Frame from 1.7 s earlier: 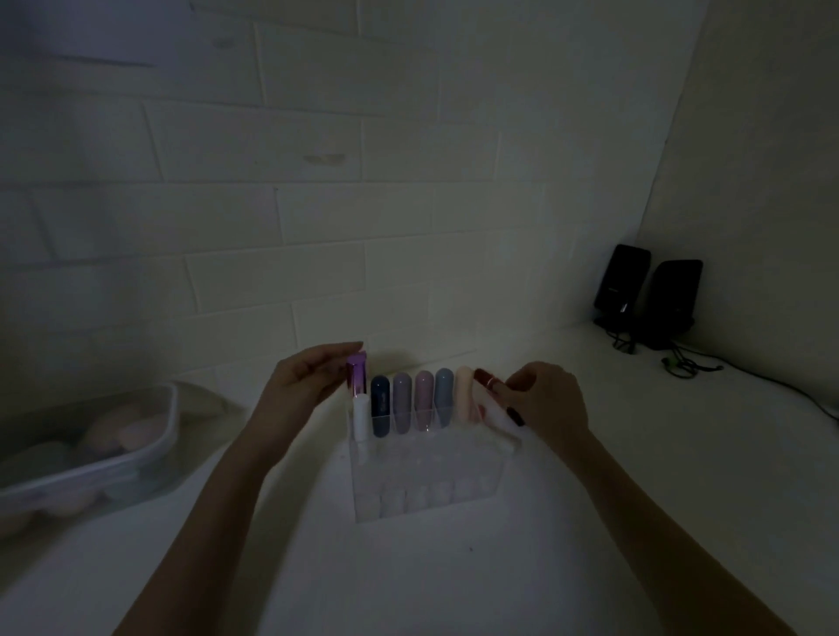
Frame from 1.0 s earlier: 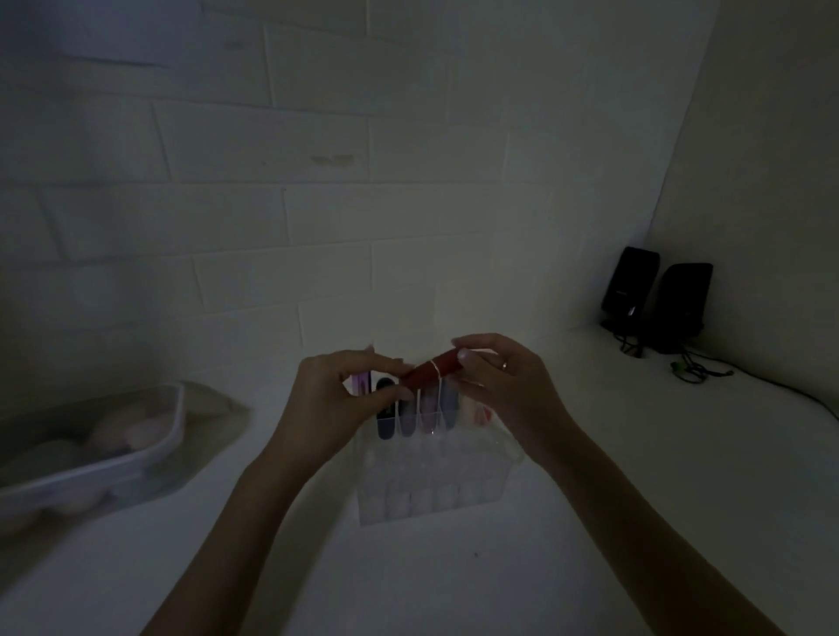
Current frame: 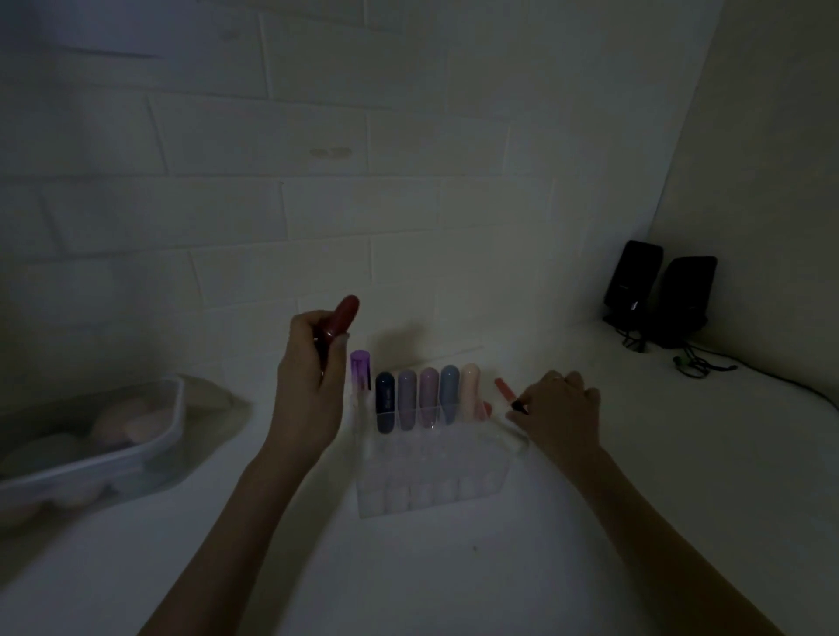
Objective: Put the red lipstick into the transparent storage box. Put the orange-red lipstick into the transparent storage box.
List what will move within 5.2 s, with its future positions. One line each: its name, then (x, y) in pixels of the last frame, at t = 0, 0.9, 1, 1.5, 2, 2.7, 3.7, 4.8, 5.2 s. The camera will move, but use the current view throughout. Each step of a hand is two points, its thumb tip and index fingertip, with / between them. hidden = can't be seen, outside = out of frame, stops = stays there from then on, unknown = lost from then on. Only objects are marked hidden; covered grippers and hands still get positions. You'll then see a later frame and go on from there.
dark red lipstick: (336, 327) (353, 364) (347, 359) (315, 355) (296, 352) (310, 356) (371, 349) (446, 376) (416, 409)
orange-red lipstick with black cap: (511, 397) (417, 359) (418, 352) (399, 363) (365, 425) (391, 421) stops
pale pink lipstick: hidden hidden hidden (582, 426) (582, 426) (582, 426) (446, 370) (349, 405) (357, 408)
left hand: (337, 333)/(336, 317) (404, 374)/(391, 376) (401, 368)/(365, 381) (377, 352)/(355, 376) (352, 344)/(340, 366) (361, 349)/(347, 374) (376, 334)/(399, 343) (370, 343)/(402, 369) (381, 388)/(394, 375)
right hand: (509, 406)/(524, 403) (462, 344)/(439, 342) (459, 345)/(439, 334) (429, 349)/(437, 326) (382, 411)/(378, 387) (478, 370)/(465, 359) (445, 377)/(460, 350) (440, 357)/(452, 339) (415, 401)/(427, 388)

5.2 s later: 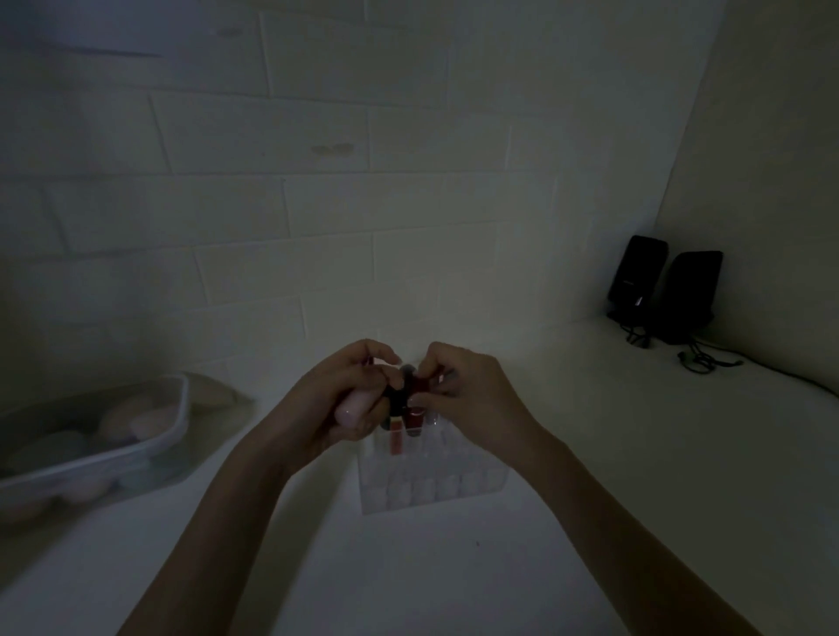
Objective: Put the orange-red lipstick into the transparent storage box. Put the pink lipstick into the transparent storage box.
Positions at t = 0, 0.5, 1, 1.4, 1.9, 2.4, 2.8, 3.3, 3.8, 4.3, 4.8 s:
dark red lipstick: (416, 404) (413, 421) stops
pale pink lipstick: (358, 404) (351, 448) (346, 470) (379, 432) (376, 413) (383, 388) (386, 382) (389, 377) (413, 375) (424, 354) (432, 351)
pink lipstick with coral end: (485, 407) (485, 407) (467, 379) (446, 346) (427, 354) (446, 362) (439, 396) (435, 413) stops
left hand: (383, 384)/(396, 372) (414, 423)/(426, 439) (410, 443)/(438, 450) (423, 381)/(426, 412) (402, 359)/(411, 370) (433, 392)/(414, 385) (384, 378)/(393, 362) (425, 385)/(381, 330) (433, 384)/(398, 327) (416, 380)/(409, 346) (405, 372)/(400, 353)
right hand: (417, 398)/(429, 384) (505, 354)/(483, 347) (476, 391)/(471, 383) (439, 347)/(430, 334) (446, 360)/(437, 344) (460, 337)/(438, 323) (445, 394)/(438, 375) (429, 360)/(420, 343) (412, 361)/(411, 333) (438, 344)/(430, 330) (446, 352)/(436, 325)

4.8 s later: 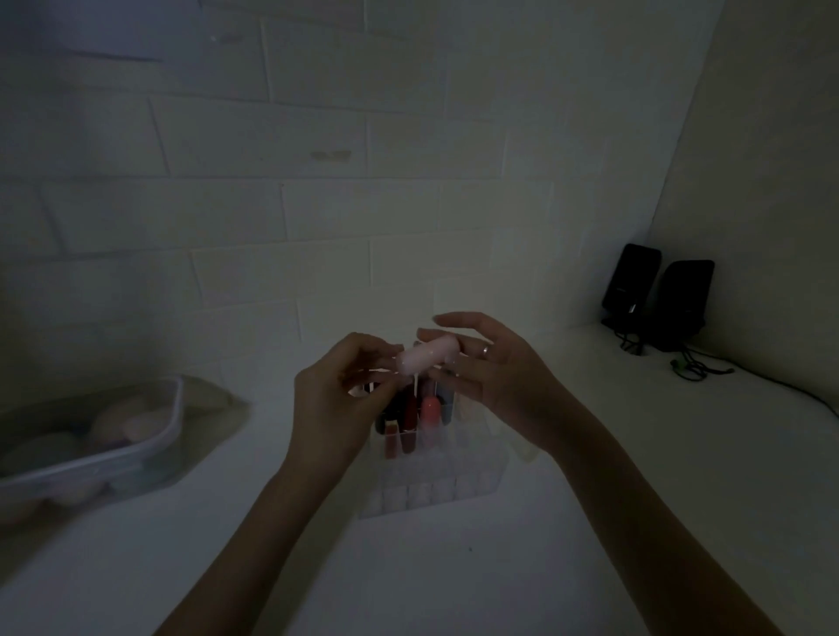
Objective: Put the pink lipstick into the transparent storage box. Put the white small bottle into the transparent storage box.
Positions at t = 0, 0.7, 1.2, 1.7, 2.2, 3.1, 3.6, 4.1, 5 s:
pale pink lipstick: (427, 355) (455, 394) (452, 418) stops
small white bottle: (522, 445) (522, 445) (522, 445) (506, 426) (438, 355) (403, 344) (393, 356) (403, 363) (411, 370)
left hand: (400, 377)/(396, 358) (393, 375)/(398, 365) (368, 369)/(383, 357) (359, 366)/(371, 356) (425, 380)/(420, 358) (382, 351)/(372, 305) (376, 343)/(391, 326) (392, 347)/(426, 335) (407, 360)/(433, 357)
right hand: (441, 357)/(431, 330) (454, 386)/(475, 378) (464, 368)/(467, 382) (482, 435)/(484, 427) (448, 345)/(471, 344) (419, 371)/(434, 314) (388, 396)/(404, 319) (382, 412)/(386, 318) (407, 376)/(405, 326)

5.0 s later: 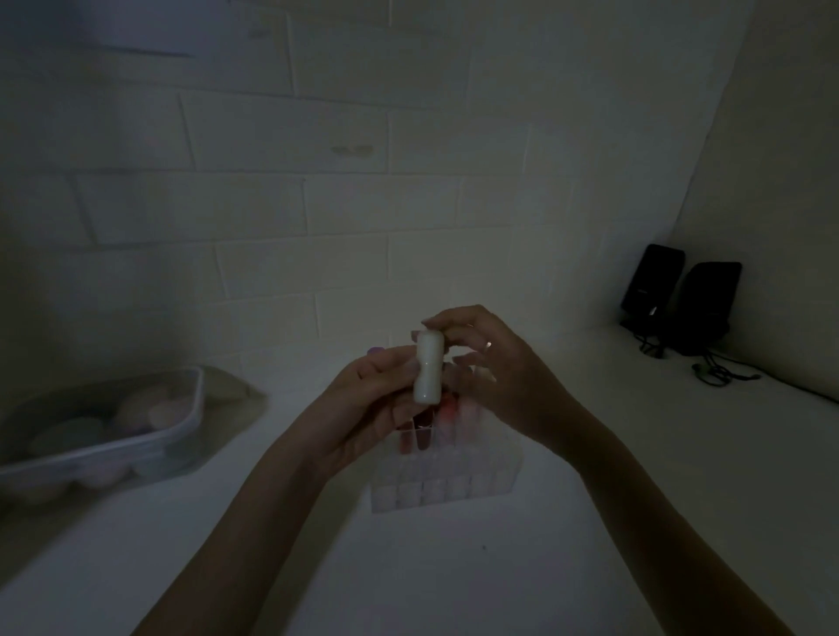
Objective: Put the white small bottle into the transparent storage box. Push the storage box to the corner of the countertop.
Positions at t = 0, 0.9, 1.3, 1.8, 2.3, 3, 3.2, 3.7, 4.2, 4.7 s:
dark red lipstick: (423, 426) (423, 426) (423, 426) (390, 407) (284, 377) (258, 368) stops
orange-red lipstick with black cap: (405, 437) (405, 437) (405, 437) (371, 413) (264, 386) (241, 376) (241, 376) (241, 376) (236, 374) (238, 365)
pale pink lipstick: (468, 416) (468, 416) (468, 416) (431, 406) (327, 382) (272, 374) stops
pink lipstick with coral end: (447, 416) (447, 416) (447, 416) (411, 403) (307, 379) (268, 371) stops
small white bottle: (429, 366) (489, 417) (489, 417) (450, 405) (355, 380) (315, 371) stops
transparent lipstick storage box: (443, 462) (443, 462) (443, 462) (401, 447) (300, 419) (261, 406) stops
left hand: (426, 356)/(451, 354) (348, 347)/(353, 361) (355, 408)/(369, 389) (344, 429)/(333, 410) (320, 455)/(323, 432) (309, 448)/(307, 426) (306, 464)/(307, 438) (296, 466)/(307, 434) stops
right hand: (426, 372)/(424, 322) (487, 393)/(501, 384) (480, 449)/(493, 421) (455, 447)/(453, 438) (359, 411)/(358, 394) (321, 344)/(332, 341) (270, 342)/(255, 329) (230, 357)/(246, 350) (215, 350)/(252, 346) (229, 339)/(241, 334)

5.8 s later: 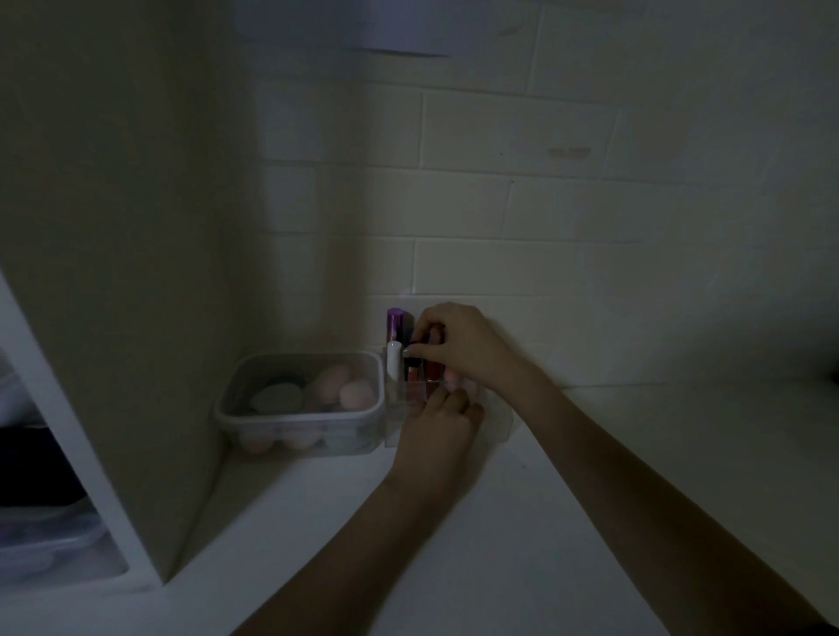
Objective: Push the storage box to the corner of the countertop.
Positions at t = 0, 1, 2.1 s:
right hand: (402, 352)/(414, 344) (459, 347)/(456, 338) (478, 366)/(478, 356)

